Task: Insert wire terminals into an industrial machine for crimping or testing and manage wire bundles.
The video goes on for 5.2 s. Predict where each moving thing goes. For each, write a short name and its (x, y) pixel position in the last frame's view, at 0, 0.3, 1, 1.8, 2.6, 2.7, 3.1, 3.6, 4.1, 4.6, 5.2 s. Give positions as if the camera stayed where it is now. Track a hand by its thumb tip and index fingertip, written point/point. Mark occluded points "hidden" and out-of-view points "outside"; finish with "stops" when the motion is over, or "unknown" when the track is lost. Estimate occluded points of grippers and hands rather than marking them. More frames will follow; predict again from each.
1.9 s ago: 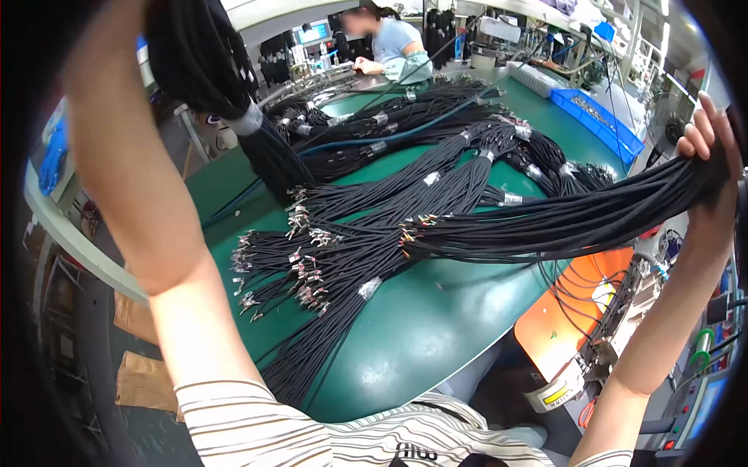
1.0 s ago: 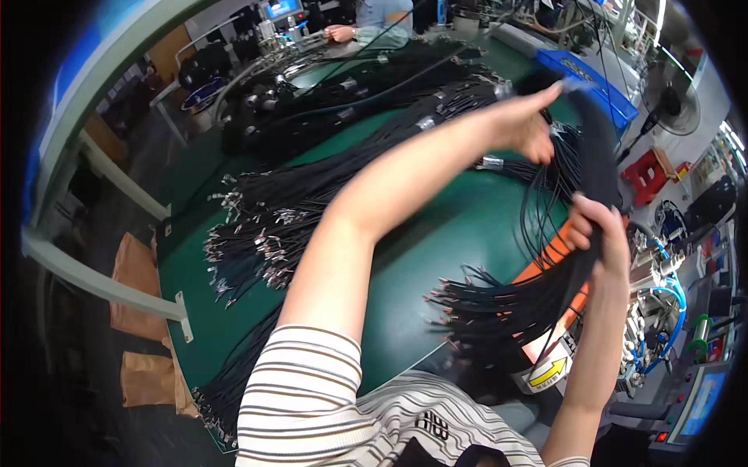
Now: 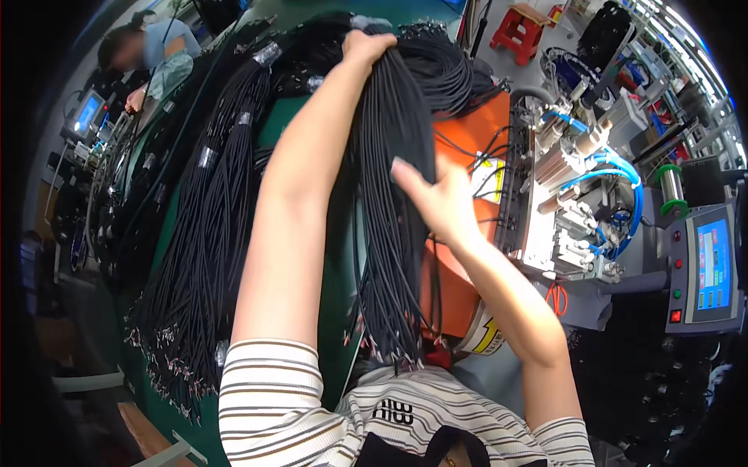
bundle of black cables: (392, 134) (400, 124) (436, 161) (438, 177) (443, 182) (443, 181) (450, 185) (449, 184) (433, 184) stops
left hand: (392, 41)/(368, 42) (396, 39)/(367, 39) (412, 302)/(426, 282) (492, 304)/(499, 285) (485, 309)/(501, 289) (483, 309)/(500, 289) (492, 317)/(503, 294) (492, 316)/(503, 295) (487, 315)/(503, 289) (486, 310)/(506, 287) (487, 307)/(501, 293)
right hand: (392, 168)/(404, 168) (448, 254)/(442, 245) (496, 306)/(468, 283) (508, 299)/(504, 287) (511, 303)/(516, 283) (520, 297)/(515, 286) (514, 300)/(511, 290) (513, 298)/(512, 289) (508, 297)/(513, 296) (509, 295)/(512, 291) (511, 294)/(514, 288)

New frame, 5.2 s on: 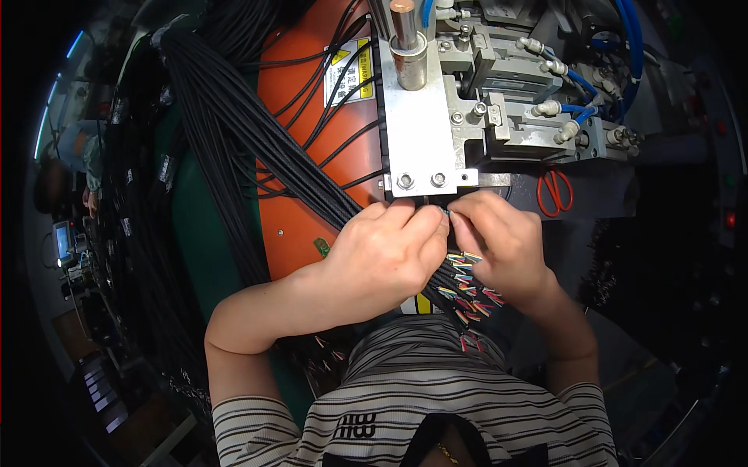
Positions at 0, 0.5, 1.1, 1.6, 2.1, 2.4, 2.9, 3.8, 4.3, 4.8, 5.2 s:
bundle of black cables: (263, 131) (256, 129) (247, 129) (254, 132) (253, 131) (253, 126) (256, 134) (256, 130) (242, 130) (243, 127) (249, 130)
left hand: (419, 252)/(434, 226) (410, 249)/(426, 219) (413, 258)/(417, 231) (424, 256)/(432, 227) (426, 259)/(428, 234) (416, 261)/(427, 237) (414, 251)/(433, 219) (420, 250)/(438, 218) (378, 249)/(396, 217) (420, 254)/(423, 229) (430, 257)/(437, 232)
right hand: (461, 216)/(460, 209) (458, 212)/(459, 209) (457, 237)/(447, 209) (445, 241)/(447, 220) (464, 230)/(442, 224) (455, 237)/(449, 222) (456, 222)/(462, 220) (457, 216)/(456, 203) (455, 219)/(458, 215) (455, 238)/(446, 219) (455, 236)/(446, 222)

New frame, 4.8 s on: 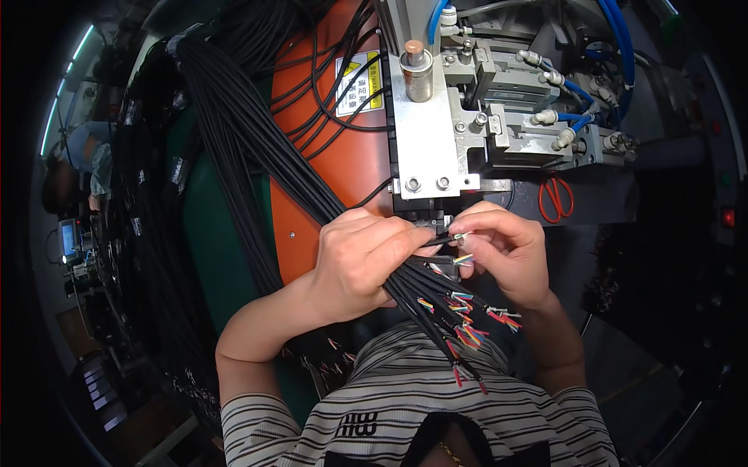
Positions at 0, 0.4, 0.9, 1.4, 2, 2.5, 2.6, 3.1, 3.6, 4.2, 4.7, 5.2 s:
bundle of black cables: (258, 133) (264, 136) (265, 137) (266, 132) (258, 133) (266, 141) (266, 142) (270, 144) (270, 143) (269, 144) (254, 143) (263, 140)
left hand: (425, 257)/(428, 232) (434, 259)/(441, 235) (425, 261)/(429, 240) (423, 270)/(426, 246) (417, 267)/(424, 247) (425, 268)/(438, 219) (425, 267)/(438, 217) (422, 262)/(443, 225) (421, 257)/(446, 222) (422, 256)/(445, 222) (387, 251)/(401, 216) (435, 257)/(427, 234)
right hand: (458, 241)/(450, 223) (458, 239)/(449, 226) (461, 239)/(450, 216) (457, 239)/(444, 227) (451, 244)/(449, 232) (457, 226)/(465, 222) (459, 226)/(466, 223) (459, 227)/(461, 220) (462, 231)/(461, 219) (459, 218)/(461, 211) (464, 234)/(461, 221) (475, 229)/(449, 219)

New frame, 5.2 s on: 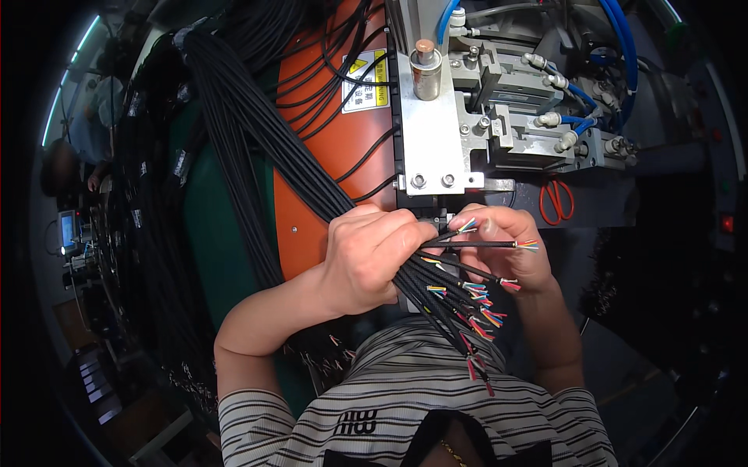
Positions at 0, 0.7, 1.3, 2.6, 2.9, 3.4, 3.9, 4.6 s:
left hand: (438, 255)/(431, 232) (434, 255)/(448, 230) (424, 262)/(437, 237) (425, 250)/(442, 221) (423, 259)/(450, 222) (427, 253)/(446, 224) (398, 248)/(413, 219) (419, 265)/(434, 224)
right hand: (478, 229)/(452, 218) (466, 235)/(462, 222) (470, 241)/(460, 217) (460, 229)/(464, 225) (462, 229)/(466, 224) (464, 223)/(465, 218) (462, 222)/(464, 213) (464, 229)/(456, 210)

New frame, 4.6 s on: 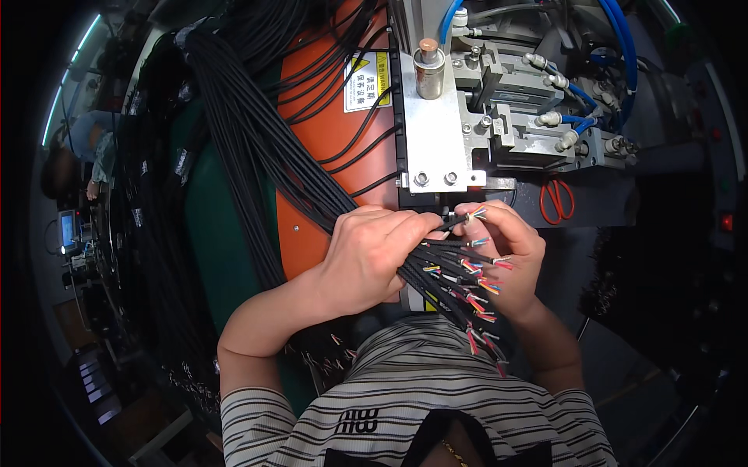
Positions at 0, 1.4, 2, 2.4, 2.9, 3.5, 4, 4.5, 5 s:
left hand: (421, 263)/(436, 222) (437, 266)/(437, 240) (431, 264)/(432, 243) (428, 259)/(446, 214) (423, 252)/(453, 217) (421, 247)/(438, 220) (389, 232)/(401, 202) (431, 246)/(432, 226) (443, 255)/(437, 231)
right hand: (466, 228)/(458, 209) (464, 235)/(449, 220) (462, 231)/(459, 223) (467, 226)/(469, 224) (464, 226)/(466, 223) (466, 216)/(467, 212) (470, 248)/(461, 225) (468, 233)/(454, 212) (454, 247)/(450, 208)

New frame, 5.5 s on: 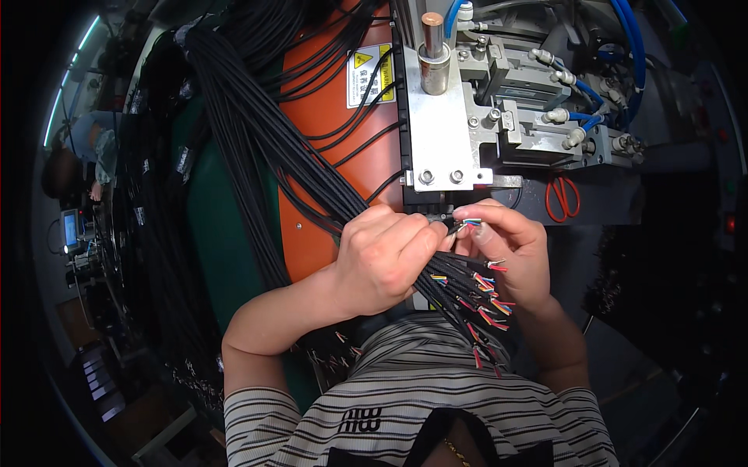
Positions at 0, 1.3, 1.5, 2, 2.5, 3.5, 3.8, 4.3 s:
left hand: (446, 248)/(437, 232) (442, 263)/(437, 240) (439, 267)/(432, 244) (441, 262)/(431, 249) (430, 272)/(426, 255) (433, 259)/(453, 214) (435, 251)/(449, 221) (433, 248)/(450, 219)
right hand: (469, 234)/(457, 206) (468, 230)/(450, 219) (470, 233)/(452, 224) (462, 229)/(453, 225) (466, 243)/(458, 243) (468, 224)/(473, 221) (470, 219)/(472, 217) (473, 220)/(473, 209)

